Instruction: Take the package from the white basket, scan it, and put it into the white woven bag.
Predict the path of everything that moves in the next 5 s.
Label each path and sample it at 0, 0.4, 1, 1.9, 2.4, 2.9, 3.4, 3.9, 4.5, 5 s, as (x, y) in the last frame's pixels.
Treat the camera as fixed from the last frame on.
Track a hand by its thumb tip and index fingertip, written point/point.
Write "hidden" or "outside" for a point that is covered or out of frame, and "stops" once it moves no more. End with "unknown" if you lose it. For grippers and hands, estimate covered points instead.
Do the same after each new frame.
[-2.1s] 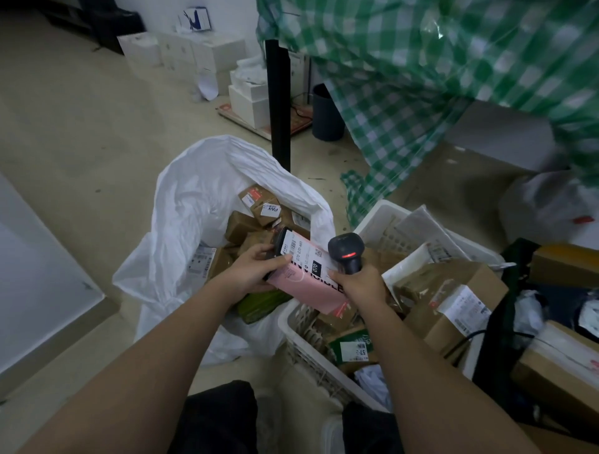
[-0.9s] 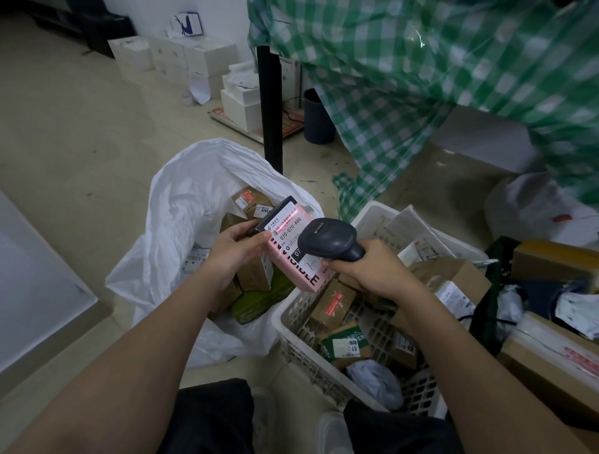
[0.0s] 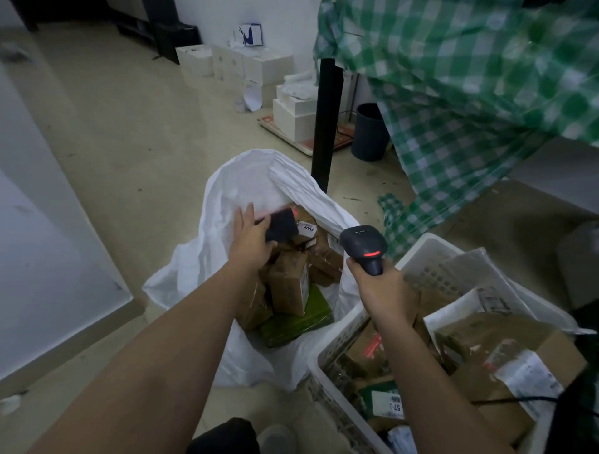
black barcode scanner: (365, 247) (406, 259) outside (546, 306) (417, 249) (398, 247) (429, 253) (425, 296) (425, 290) (432, 292)
pink and black box: (275, 225) (261, 263) stops
long brown cardboard box: (520, 379) (520, 379) (533, 389) (471, 313) (363, 253) (318, 240) (342, 233) (351, 299) (362, 293) (363, 301)
left hand: (270, 237)/(268, 213) (320, 254)/(318, 235) (495, 361)/(475, 334) (441, 321)/(414, 298) (351, 276)/(332, 255) (326, 252)/(292, 231) (357, 245)/(308, 226) (365, 305)/(346, 302) (359, 300)/(321, 259) (351, 294)/(309, 264)
right hand: (356, 258)/(362, 268) (387, 269)/(396, 284) (576, 347)/(590, 378) (515, 309)/(518, 328) (386, 265)/(393, 266) (373, 262)/(382, 262) (397, 262)/(407, 264) (392, 310)/(408, 313) (397, 300)/(412, 309) (402, 307)/(419, 309)

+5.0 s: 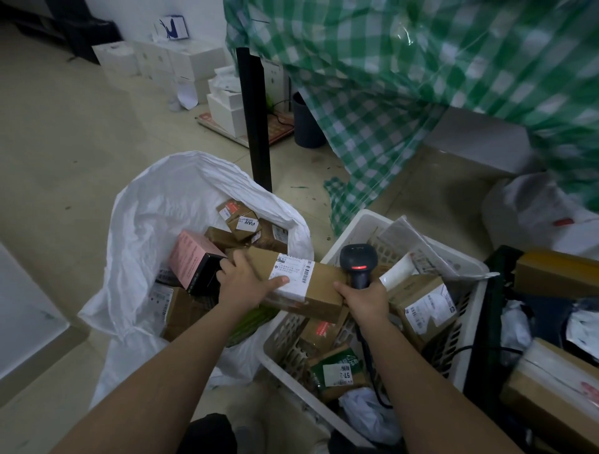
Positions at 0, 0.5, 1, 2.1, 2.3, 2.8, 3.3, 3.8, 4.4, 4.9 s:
black barcode scanner: (358, 263) (364, 258) (341, 260) (330, 245) (319, 256) (318, 254) (297, 240) (274, 227) (323, 237) (452, 262)
long brown cardboard box: (293, 283) (298, 289) (303, 299) (282, 252) (282, 249) (277, 248) (226, 249) (185, 238) (190, 235) (190, 235)
left hand: (286, 278)/(244, 256) (290, 287)/(251, 269) (298, 294)/(284, 287) (279, 266)/(253, 236) (279, 263)/(252, 233) (275, 264)/(247, 233) (215, 253)/(193, 230) (197, 237)/(197, 215) (254, 246)/(258, 230) (381, 250)/(379, 233)
right hand: (333, 282)/(350, 281) (341, 274)/(352, 275) (319, 291)/(330, 279) (319, 265)/(325, 275) (308, 277)/(319, 290) (308, 278)/(320, 291) (285, 257)/(290, 266) (260, 241)/(266, 250) (310, 254)/(314, 264) (426, 273)/(429, 279)

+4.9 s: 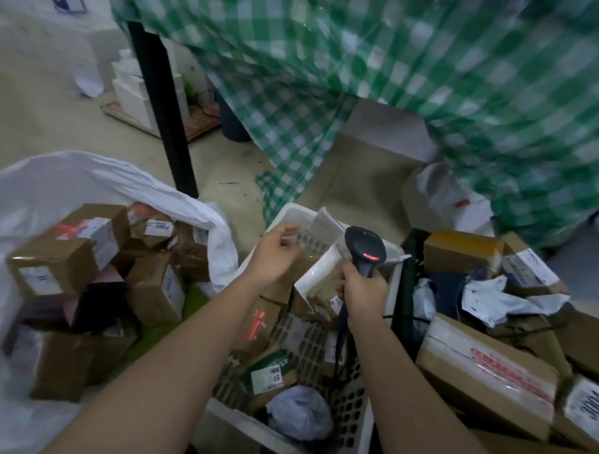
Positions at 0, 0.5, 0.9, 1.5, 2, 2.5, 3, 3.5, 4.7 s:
black barcode scanner: (365, 250) (403, 252) (408, 249) (319, 226) (217, 203) (240, 205) (285, 201) (225, 233) (202, 228)
white bubble mailer: (326, 229) (365, 251) (364, 238) (225, 263) (132, 310) (137, 256) (161, 214) (137, 226) outside
left hand: (299, 245)/(297, 227) (358, 237)/(362, 223) (339, 219)/(339, 222) (200, 228)/(198, 229) (161, 252)/(171, 249) (111, 207)/(66, 165) (145, 238)/(143, 232) (135, 233)/(132, 228) (41, 246)/(37, 240)
right hand: (342, 264)/(345, 270) (375, 261)/(380, 262) (382, 259)/(385, 257) (292, 237)/(298, 242) (204, 236)/(214, 226) (217, 231)/(227, 225) (254, 220)/(263, 218) (221, 262)/(225, 271) (194, 255)/(196, 258)

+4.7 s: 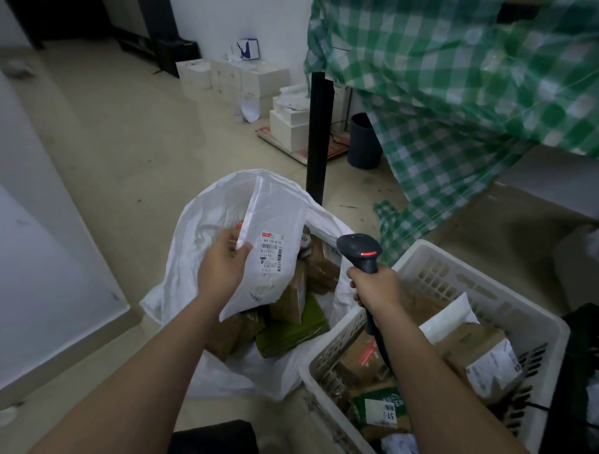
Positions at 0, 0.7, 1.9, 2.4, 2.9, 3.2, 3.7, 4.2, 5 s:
black barcode scanner: (359, 251) (361, 248) (363, 162) (339, 165) (326, 182) (322, 158) (333, 83) (356, 113) (426, 213)
white bubble mailer: (267, 245) (298, 257) (292, 244) (290, 269) stops
white woven bag: (251, 283) (251, 283) (247, 273) (251, 279) (259, 277) (255, 273) (251, 244) (259, 254) (282, 280)
left hand: (248, 240)/(245, 235) (292, 245)/(296, 236) (271, 236)/(265, 214) (183, 238)/(170, 225) (182, 287)/(158, 277) (158, 226)/(158, 226) (131, 115)/(140, 110) (119, 140)/(123, 137) (208, 196)/(187, 172)
right hand: (348, 273)/(349, 276) (350, 265)/(350, 270) (347, 187)/(351, 184) (326, 191)/(332, 187) (318, 206)/(324, 201) (312, 185)/(317, 180) (317, 121)/(323, 113) (345, 149)/(350, 147) (399, 250)/(409, 251)

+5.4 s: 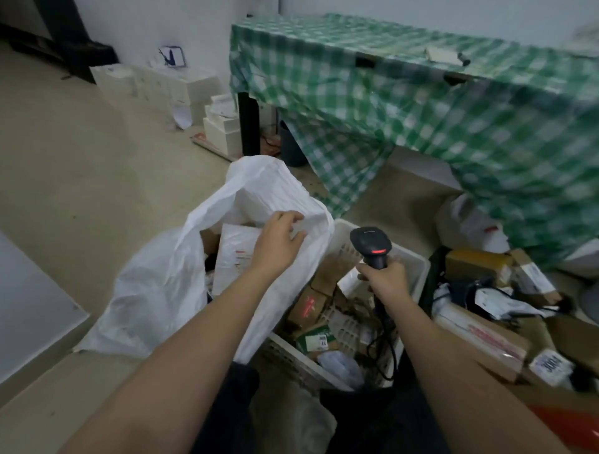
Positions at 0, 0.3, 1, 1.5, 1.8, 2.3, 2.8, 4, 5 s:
black barcode scanner: (372, 245) (395, 267) (402, 252) (424, 236) (395, 252) (374, 251) (356, 259) (372, 245) (348, 270)
small white envelope with label: (351, 280) (351, 280) (367, 267) (381, 248) (341, 246) (319, 256) (315, 316) (324, 280) (317, 267)
white woven bag: (220, 262) (199, 274) stops
left hand: (304, 230)/(302, 217) (346, 288)/(342, 283) (357, 271)/(353, 275) (366, 246)/(364, 249) (310, 250)/(313, 250) (287, 264)/(282, 246) (315, 271)/(313, 258) (306, 269)/(305, 270) (295, 268)/(294, 266)
right hand: (360, 269)/(367, 271) (384, 287)/(386, 293) (388, 264)/(391, 267) (398, 240)/(406, 245) (373, 262)/(380, 266) (350, 269)/(360, 266) (343, 287)/(350, 276) (361, 263)/(367, 263) (341, 288)/(351, 295)

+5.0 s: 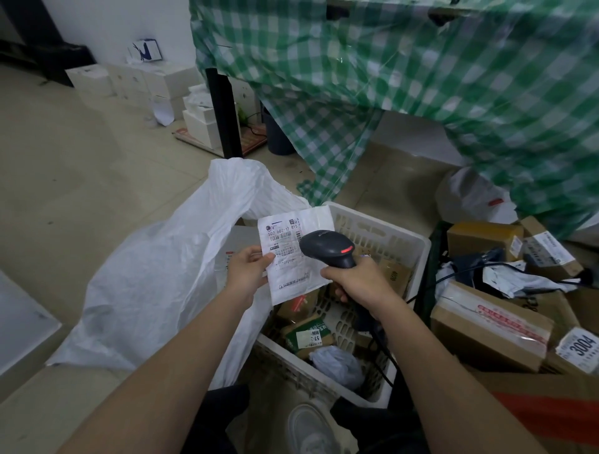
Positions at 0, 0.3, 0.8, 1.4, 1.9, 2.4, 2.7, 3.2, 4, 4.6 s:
black barcode scanner: (328, 249) (325, 234) (276, 209) (235, 210) (226, 200) (239, 159) (207, 156) (208, 117) (366, 212) (360, 260)
small white envelope with label: (298, 252) (269, 248) (228, 250) (224, 265) stops
white woven bag: (183, 273) (183, 273) (216, 269) (225, 273) (230, 279) (238, 271) (198, 268) (192, 266) (180, 266) (180, 266)
left hand: (271, 254)/(270, 251) (245, 231)/(248, 227) (192, 231)/(186, 229) (186, 248)/(159, 205) (174, 252)/(179, 224) (103, 196)/(112, 191) (20, 164)/outside (42, 177)/outside (256, 212)/(249, 197) (323, 315)/(319, 313)
right hand: (322, 272)/(333, 278) (314, 254)/(322, 262) (260, 234)/(270, 226) (228, 232)/(239, 231) (219, 219)/(228, 218) (239, 181)/(245, 177) (217, 177)/(218, 173) (213, 145)/(217, 141) (353, 239)/(360, 242) (348, 279)/(353, 283)

